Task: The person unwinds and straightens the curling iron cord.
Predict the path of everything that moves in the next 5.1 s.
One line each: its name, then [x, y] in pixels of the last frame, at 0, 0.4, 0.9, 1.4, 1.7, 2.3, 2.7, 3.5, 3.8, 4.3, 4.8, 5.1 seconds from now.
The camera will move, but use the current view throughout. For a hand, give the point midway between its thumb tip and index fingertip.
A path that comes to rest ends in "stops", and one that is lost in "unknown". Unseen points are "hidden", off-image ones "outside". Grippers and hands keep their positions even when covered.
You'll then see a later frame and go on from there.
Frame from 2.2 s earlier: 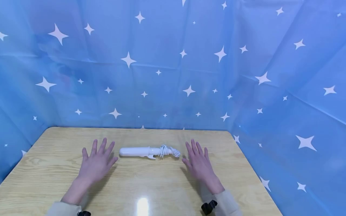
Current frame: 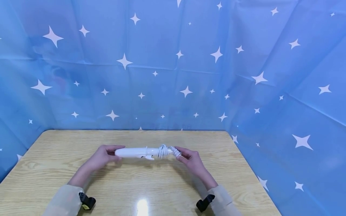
left hand: [127, 153] [127, 147] [131, 148] [131, 148] [130, 147] [132, 149] [132, 150] [132, 150] [134, 150] [132, 149] stops
right hand: [180, 153] [183, 150] [185, 147] [184, 149] [184, 148] [184, 149] [185, 152] [186, 152] [187, 151] [186, 148] [187, 152] [184, 155]

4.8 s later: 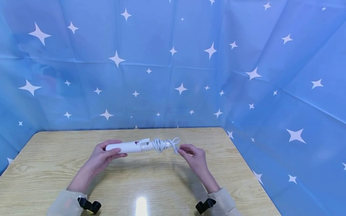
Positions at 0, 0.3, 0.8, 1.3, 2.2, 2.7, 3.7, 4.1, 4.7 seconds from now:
right hand: [183, 149] [180, 153] [184, 149] [188, 147] [204, 144] [202, 145] [181, 155] [180, 156] [187, 148]

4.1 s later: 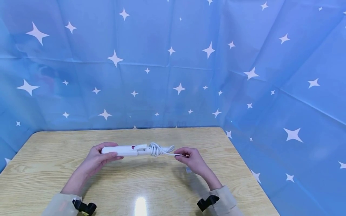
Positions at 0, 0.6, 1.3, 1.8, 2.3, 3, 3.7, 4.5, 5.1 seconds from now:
white curling iron with cord: [136, 150] [136, 152] [131, 149] [127, 150] stops
left hand: [122, 150] [123, 151] [116, 150] [112, 151] stops
right hand: [179, 156] [185, 148] [194, 147] [206, 147] [203, 149] [194, 149] [181, 151] [184, 160] [194, 156]

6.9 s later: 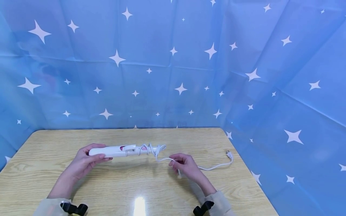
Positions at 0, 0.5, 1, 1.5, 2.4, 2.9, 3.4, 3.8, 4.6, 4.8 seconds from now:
white curling iron with cord: [124, 151] [124, 150] [120, 149] [113, 147] [114, 147] [113, 147] [113, 147] [111, 147] [107, 145] [107, 146]
left hand: [109, 152] [108, 151] [104, 151] [97, 150] [98, 148] [97, 149] [97, 149] [94, 148] [89, 147] [90, 148]
right hand: [174, 161] [177, 163] [193, 153] [198, 156] [180, 162] [171, 169] [171, 180] [172, 191] [170, 166] [162, 156]

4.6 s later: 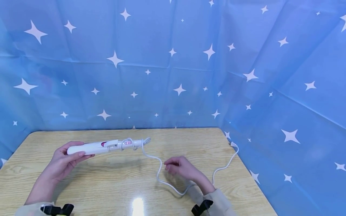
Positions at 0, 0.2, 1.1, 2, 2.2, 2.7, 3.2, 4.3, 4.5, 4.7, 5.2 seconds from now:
white curling iron with cord: [105, 146] [106, 147] [100, 149] [95, 149] [96, 149] [98, 148] [104, 147] [100, 150] [99, 151] [99, 151] [90, 149]
left hand: [87, 149] [88, 149] [81, 152] [76, 151] [76, 151] [78, 150] [85, 149] [82, 152] [80, 153] [81, 153] [69, 153]
right hand: [169, 167] [161, 157] [159, 152] [165, 154] [162, 152] [155, 154] [151, 155] [157, 156] [160, 154] [163, 151] [172, 147]

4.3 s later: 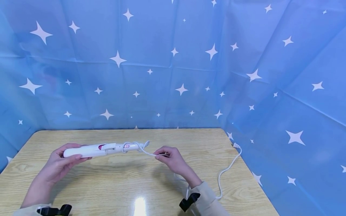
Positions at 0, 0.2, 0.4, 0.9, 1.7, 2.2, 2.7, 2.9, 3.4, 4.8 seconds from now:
white curling iron with cord: [103, 149] [101, 150] [101, 151] [92, 148] [98, 151] [100, 151] [101, 150] [100, 149] [97, 149] [88, 157]
left hand: [85, 151] [83, 152] [83, 152] [72, 152] [80, 153] [81, 153] [81, 153] [81, 152] [78, 152] [67, 159]
right hand: [159, 156] [161, 154] [164, 151] [174, 147] [161, 152] [150, 156] [148, 158] [149, 159] [156, 157] [169, 147]

